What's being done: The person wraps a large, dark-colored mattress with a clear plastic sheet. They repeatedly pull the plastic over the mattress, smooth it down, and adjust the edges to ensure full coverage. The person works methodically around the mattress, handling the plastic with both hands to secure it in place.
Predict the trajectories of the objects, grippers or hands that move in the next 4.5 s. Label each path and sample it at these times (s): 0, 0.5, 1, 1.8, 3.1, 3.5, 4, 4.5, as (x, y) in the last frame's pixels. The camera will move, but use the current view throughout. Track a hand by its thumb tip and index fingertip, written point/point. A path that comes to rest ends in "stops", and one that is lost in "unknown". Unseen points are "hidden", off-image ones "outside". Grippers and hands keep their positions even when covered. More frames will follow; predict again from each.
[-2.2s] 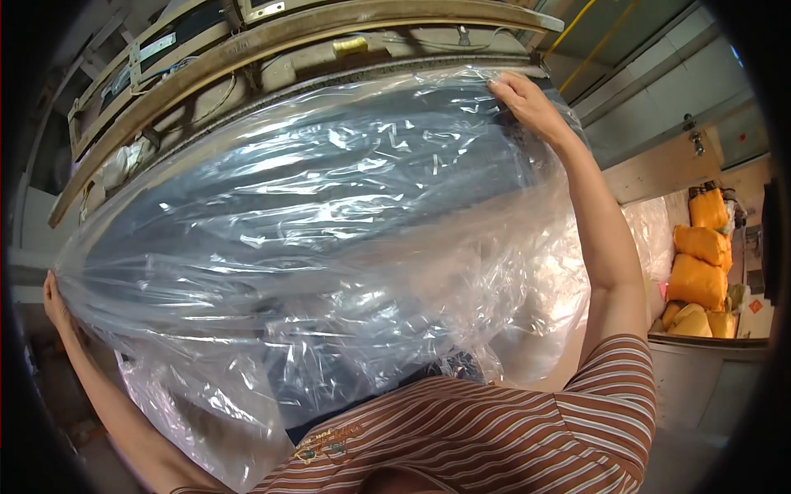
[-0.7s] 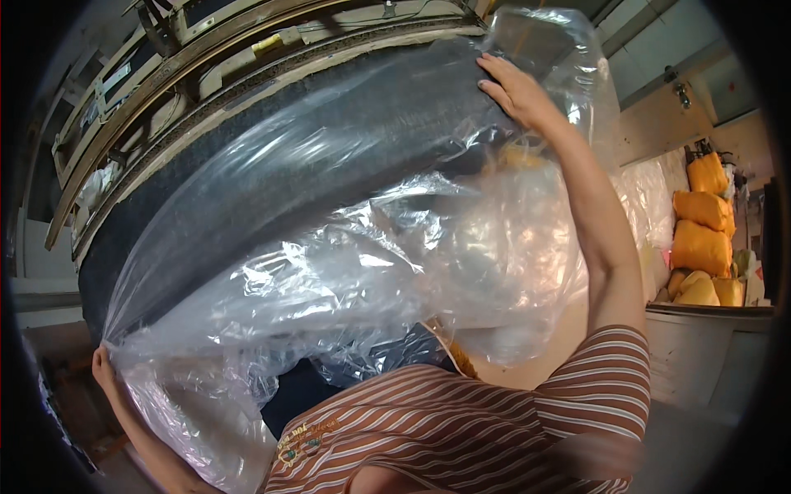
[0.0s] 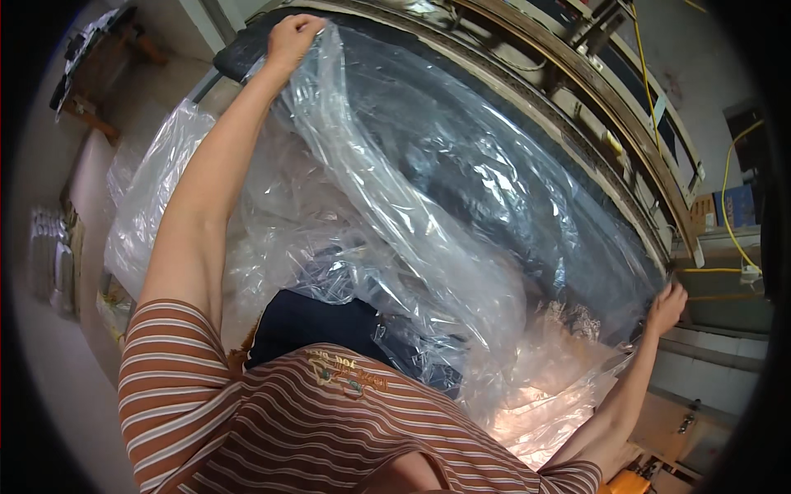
clear plastic sheet: (414, 228) (394, 221) (471, 254) (508, 278) (502, 265) (488, 266) (505, 248) (487, 223)
left hand: (322, 22)/(318, 21) (328, 18)/(324, 20) (329, 17)/(326, 17) (256, 30)/(255, 27) (263, 28)/(260, 25) (165, 54)/(169, 47) (166, 53)/(174, 48) outside
right hand: (670, 283)/(678, 283) (345, 115)/(359, 94) (654, 490)/(668, 469) (626, 342)/(631, 345) (648, 301)/(646, 299) (629, 258)/(630, 263) (686, 246)/(683, 242) (660, 239)/(658, 241)

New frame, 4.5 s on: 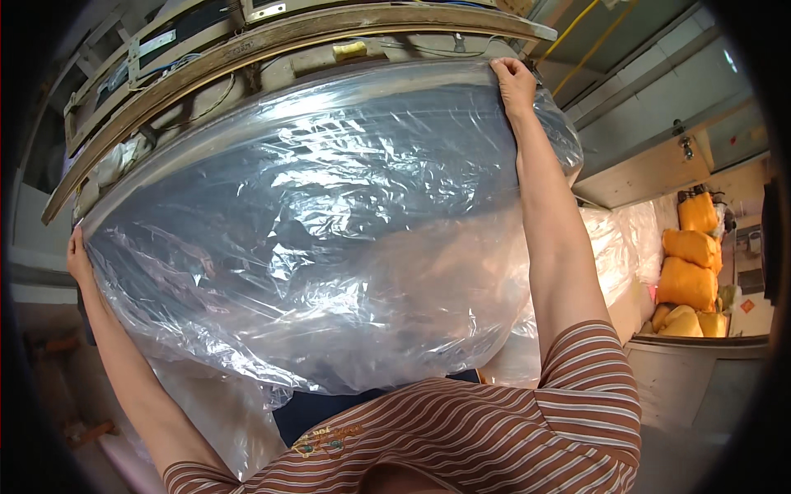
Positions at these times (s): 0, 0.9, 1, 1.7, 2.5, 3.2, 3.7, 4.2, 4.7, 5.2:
clear plastic sheet: (334, 228) (327, 219) (330, 220) (325, 295) (425, 294) (394, 300) (394, 247) (382, 245) (311, 289) (254, 330)
left hand: (77, 229)/(78, 227) (67, 234)/(72, 234) (67, 235)/(71, 233) (84, 424)/(82, 421) (436, 186)/(439, 174) (96, 244)/(95, 242) (70, 306)/(70, 309) (64, 306)/(62, 309) (71, 278)/(72, 279) (70, 278)/(70, 281)
right hand: (493, 59)/(494, 63) (519, 52)/(518, 61) (521, 56)/(519, 65) (420, 180)/(405, 164) (468, 234)/(439, 198) (552, 272)/(557, 261) (580, 84)/(588, 79) (534, 97)/(540, 90) (458, 205)/(442, 210) (368, 301)/(355, 288)

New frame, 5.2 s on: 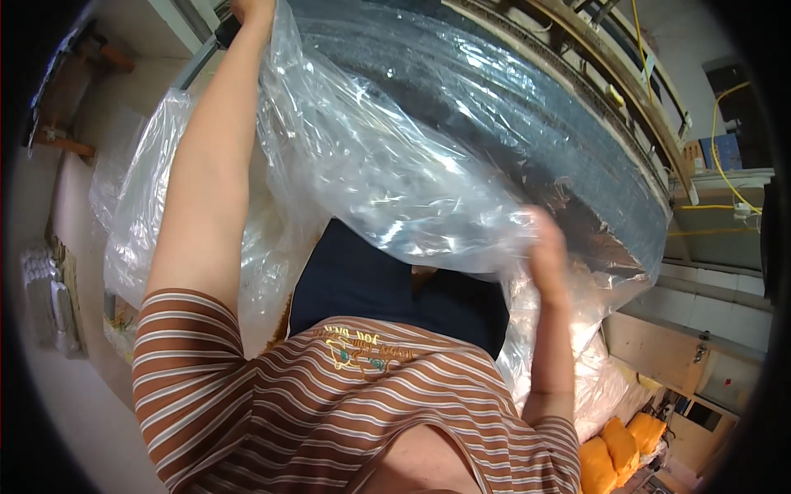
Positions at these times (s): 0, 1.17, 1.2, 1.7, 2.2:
clear plastic sheet: (420, 173) (559, 235) (550, 226) (449, 189) (499, 205)
left hand: outside outside outside (235, 1)/outside (172, 12)/(171, 13)
right hand: (534, 234)/(526, 219) (687, 313)/(700, 305) (664, 304)/(674, 298) (670, 217)/(680, 217) (646, 208)/(646, 207)

